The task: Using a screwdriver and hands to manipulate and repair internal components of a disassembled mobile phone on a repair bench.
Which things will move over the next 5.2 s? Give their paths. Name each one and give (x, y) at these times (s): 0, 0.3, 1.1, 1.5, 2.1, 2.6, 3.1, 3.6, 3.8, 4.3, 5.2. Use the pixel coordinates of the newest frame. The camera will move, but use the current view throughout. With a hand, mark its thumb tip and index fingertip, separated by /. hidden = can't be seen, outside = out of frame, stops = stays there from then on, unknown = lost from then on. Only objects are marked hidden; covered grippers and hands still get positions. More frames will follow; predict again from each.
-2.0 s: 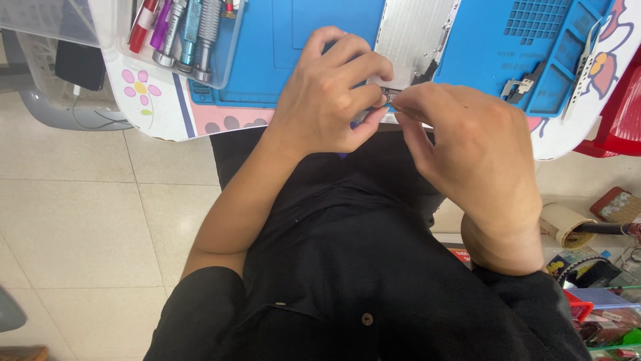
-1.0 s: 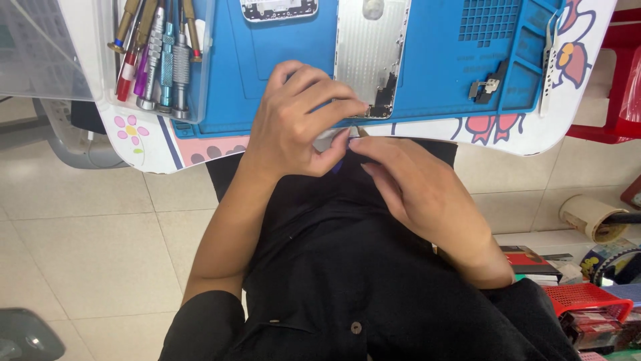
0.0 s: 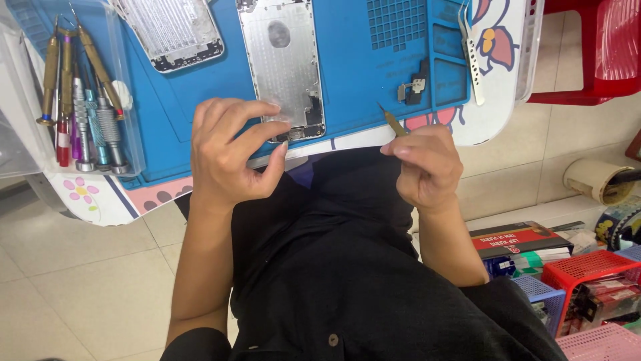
gold precision screwdriver: (396, 125) (389, 122) (376, 121) (380, 124) (380, 134) (337, 112) (335, 115) (336, 110) (337, 101) (378, 95) (339, 117)
left hand: (282, 145)/(281, 131) (280, 146)/(280, 132) (275, 151)/(276, 139) (277, 151)/(276, 140) (278, 142)/(276, 124) (291, 143)/(274, 126) (291, 140)/(278, 135) (286, 139)/(276, 140) (285, 142)/(275, 144) stops
right hand: (404, 143)/(402, 146) (382, 144)/(374, 150) (368, 153)/(345, 149) (373, 152)/(354, 150) (410, 142)/(410, 139) (375, 82)/(369, 73) (374, 87)/(368, 84) (378, 90)/(372, 75) (359, 98)/(364, 56) (440, 80)/(399, 90) (375, 107)/(355, 99)

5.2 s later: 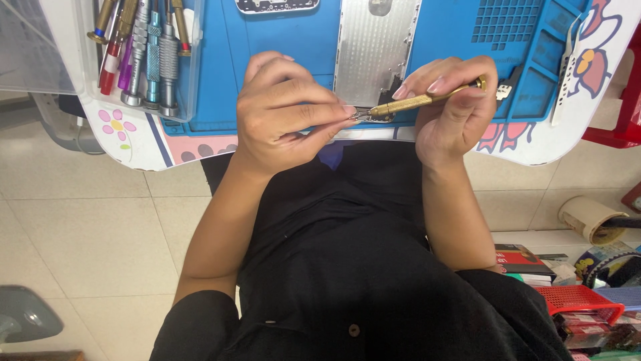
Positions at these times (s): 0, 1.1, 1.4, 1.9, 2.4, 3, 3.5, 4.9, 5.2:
gold precision screwdriver: (421, 100) (420, 100) (418, 101) (422, 100) (430, 123) (410, 120) (405, 128) (389, 134) (386, 136)
left hand: (355, 121)/(349, 117) (356, 124)/(349, 117) (357, 126)/(350, 117) (352, 119)/(347, 105) (331, 107)/(344, 98) (330, 108)/(345, 98) (329, 104)/(346, 90) (322, 99)/(338, 77) (321, 98)/(338, 77)
right hand: (472, 98)/(441, 85) (474, 97)/(442, 86) (472, 95)/(441, 85) (476, 96)/(445, 83) (483, 136)/(456, 112) (438, 138)/(429, 111) (419, 146)/(418, 122) (366, 139)/(377, 118) (369, 142)/(374, 115)

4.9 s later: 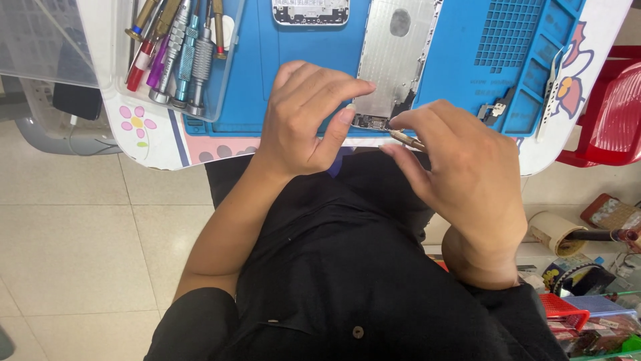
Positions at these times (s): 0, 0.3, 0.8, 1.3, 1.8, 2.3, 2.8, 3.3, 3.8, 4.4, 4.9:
gold precision screwdriver: (411, 141) (411, 142) (414, 143) (415, 146) (414, 147) (418, 142) (420, 141) (437, 147) (384, 150) (363, 144) (367, 136)
left hand: (351, 107)/(366, 89) (351, 107)/(366, 89) (353, 106)/(368, 88) (355, 106)/(367, 88) (354, 107)/(366, 89) (353, 107)/(366, 89) (353, 109)/(366, 89) (348, 105)/(363, 87) (338, 98)/(354, 76) stops
right hand: (388, 146)/(401, 126) (394, 147)/(403, 123) (404, 146)/(408, 118) (402, 144)/(406, 132) (402, 142)/(409, 133) (401, 139)/(414, 123) (398, 134)/(415, 129) (432, 148)/(430, 136) (383, 156)/(381, 147) (348, 145)/(349, 135) (352, 146)/(354, 133)

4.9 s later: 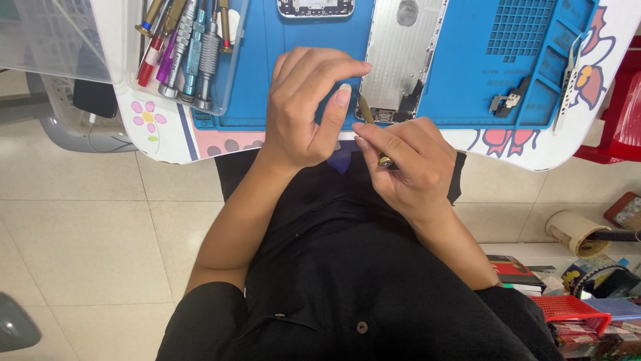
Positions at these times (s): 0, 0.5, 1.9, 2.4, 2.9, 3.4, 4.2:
gold precision screwdriver: (372, 128) (464, 101) (441, 99) (443, 96) (457, 97) (428, 115) (420, 114)
left hand: (346, 88)/(362, 69) (364, 111)/(371, 81) (381, 115)/(371, 111) (382, 111)/(372, 109) (355, 123)/(371, 99) (351, 94)/(365, 83) (357, 96)/(367, 87)
right hand: (358, 138)/(358, 124) (517, 101)/(473, 102) (493, 97)/(454, 93) (446, 98)/(431, 89) (460, 105)/(442, 93) (420, 124)/(412, 109) (405, 121)/(405, 111)

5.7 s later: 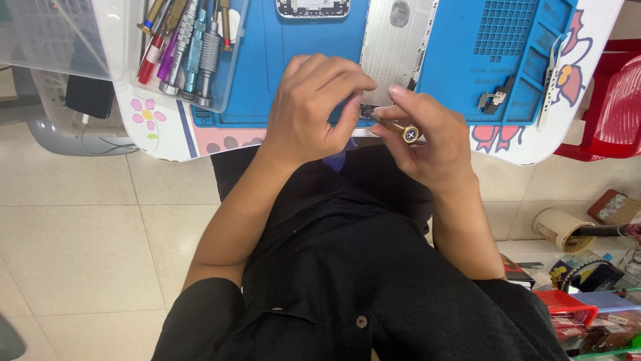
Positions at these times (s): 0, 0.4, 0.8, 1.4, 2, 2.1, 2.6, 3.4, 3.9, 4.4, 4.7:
gold precision screwdriver: (395, 127) (385, 117) (384, 121) (386, 115) (380, 132) (375, 130) (376, 132) (401, 120) stops
left hand: (357, 95)/(366, 88) (356, 95)/(367, 88) (355, 95)/(366, 88) (359, 96)/(366, 90) (354, 97)/(362, 90) (352, 97)/(361, 92) (354, 98)/(362, 93) (351, 106)/(367, 91) (335, 146)/(352, 122) (336, 145)/(354, 118) (331, 138)/(352, 114)
right hand: (371, 126)/(393, 89) (379, 122)/(398, 115) (385, 128)/(386, 115) (375, 122)/(382, 99) (366, 139)/(378, 127) (360, 141)/(374, 117) (364, 138)/(374, 123) (379, 121)/(394, 111) (383, 124)/(397, 121) (378, 124)/(398, 122) (377, 120)/(396, 122)

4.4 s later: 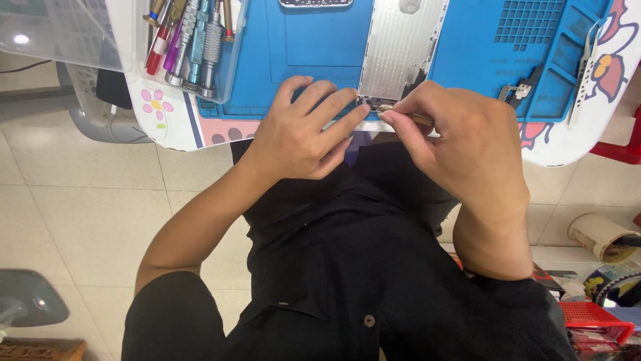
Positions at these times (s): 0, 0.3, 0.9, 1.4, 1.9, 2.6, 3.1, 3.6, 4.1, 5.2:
gold precision screwdriver: (415, 117) (411, 115) (452, 107) (453, 116) (446, 160) (495, 128) (545, 127) (558, 109) (540, 118) (532, 102)
small black phone speaker module: (520, 90) (520, 90) (520, 90) (520, 90) (520, 90) (520, 90) (520, 90) (520, 90) (513, 88) (505, 91)
left hand: (346, 137)/(363, 109) (340, 130)/(361, 105) (337, 130)/(363, 105) (333, 128)/(354, 102) (360, 98)/(383, 83) (362, 85)/(385, 64) stops
right hand: (386, 115)/(407, 114) (385, 112)/(405, 114) (425, 101)/(439, 95) (437, 118)/(449, 106) (437, 155)/(430, 159) (481, 116)/(505, 86) (521, 109)/(536, 88) (524, 97)/(538, 87) (510, 107)/(522, 94) (523, 97)/(521, 90)

